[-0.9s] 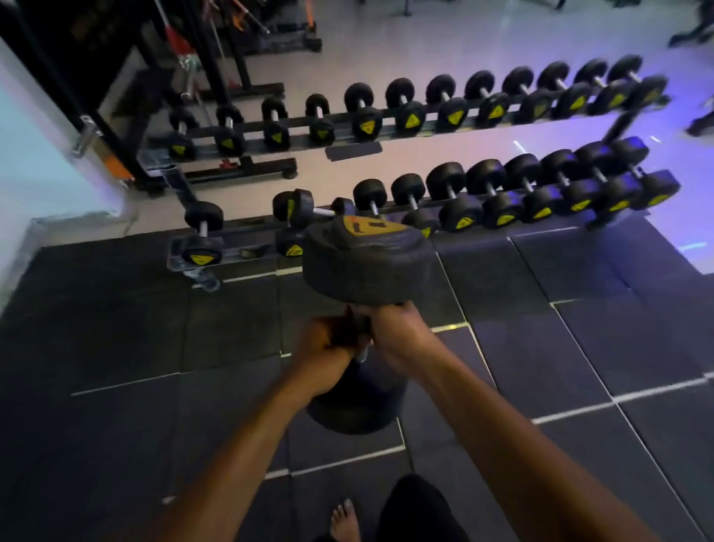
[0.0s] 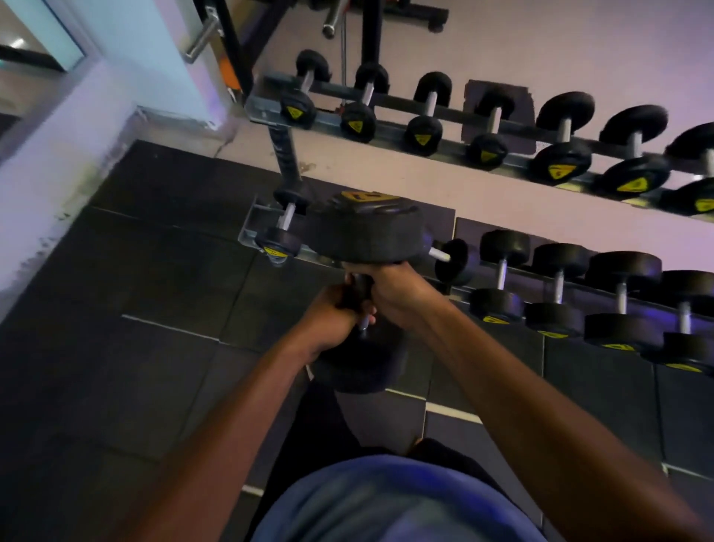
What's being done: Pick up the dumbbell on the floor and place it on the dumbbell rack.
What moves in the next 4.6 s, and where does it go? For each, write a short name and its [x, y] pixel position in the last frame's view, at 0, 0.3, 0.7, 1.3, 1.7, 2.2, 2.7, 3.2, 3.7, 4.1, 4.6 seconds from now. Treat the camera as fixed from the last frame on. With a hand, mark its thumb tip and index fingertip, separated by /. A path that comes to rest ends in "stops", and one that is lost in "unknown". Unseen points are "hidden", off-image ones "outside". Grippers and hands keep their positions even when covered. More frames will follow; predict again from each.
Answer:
black dumbbell with yellow label: [360, 293] [335, 247] [338, 228] [341, 237] [338, 231] stops
black 12.5 dumbbell: [435, 254] [435, 254] [435, 254] [435, 254] [435, 254] [435, 254] [435, 254] [432, 253] [426, 257] [437, 257] [456, 252]
left hand: [362, 325]/[369, 321] [328, 260]/[334, 257] [337, 233]/[341, 232] [342, 234]/[341, 240] [331, 230]/[335, 229] [352, 229]/[355, 229] [439, 248]/[447, 246] [439, 235]/[447, 243] [431, 238]/[434, 247] [454, 244]/[449, 250] [467, 242]/[460, 243]
right hand: [347, 266]/[353, 280] [321, 214]/[322, 225] [331, 204]/[332, 205] [341, 220]/[339, 221] [342, 219]/[340, 222] [360, 234]/[358, 236] [444, 241]/[440, 243] [448, 257]/[443, 251] [443, 261]/[435, 255] [448, 262]/[445, 264] [452, 259]/[453, 267]

